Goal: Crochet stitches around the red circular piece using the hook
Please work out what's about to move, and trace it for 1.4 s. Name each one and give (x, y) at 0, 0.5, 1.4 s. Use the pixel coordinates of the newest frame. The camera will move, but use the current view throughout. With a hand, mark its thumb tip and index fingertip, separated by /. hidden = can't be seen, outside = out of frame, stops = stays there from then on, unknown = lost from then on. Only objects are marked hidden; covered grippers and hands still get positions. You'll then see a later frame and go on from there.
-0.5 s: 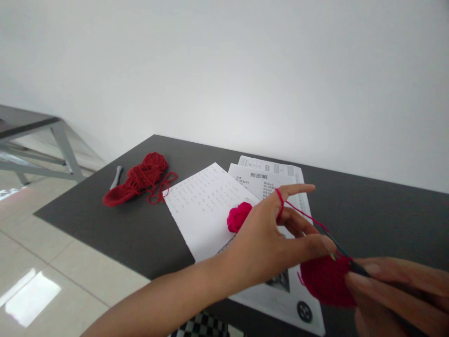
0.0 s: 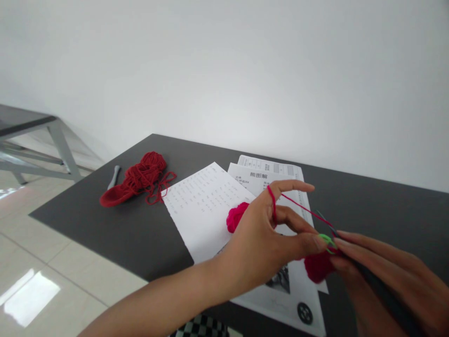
red circular crochet piece: (319, 265) (314, 261) (315, 253)
dark-handled crochet hook: (365, 272) (357, 275) (372, 283)
green stitch marker: (326, 242) (322, 237) (312, 234)
left hand: (342, 263)/(313, 189) (322, 239)/(318, 210) (302, 227)/(305, 228)
right hand: (336, 267)/(335, 246) (329, 265)/(321, 247) (360, 277)/(323, 246)

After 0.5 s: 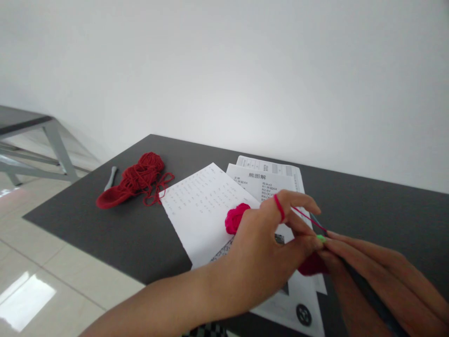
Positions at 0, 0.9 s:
dark-handled crochet hook: (356, 277) (372, 286)
green stitch marker: (321, 239) (311, 235)
left hand: (321, 241)/(317, 212) (301, 229)/(304, 229)
right hand: (329, 267)/(320, 249) (359, 279)/(322, 248)

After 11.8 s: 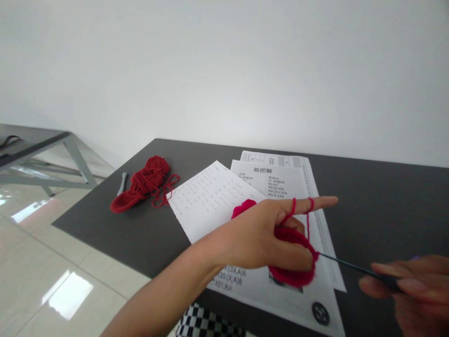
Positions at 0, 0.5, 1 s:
red circular crochet piece: (293, 257) (288, 256) (308, 268)
left hand: (318, 268)/(336, 199) (311, 266)/(333, 203) (335, 283)/(342, 200)

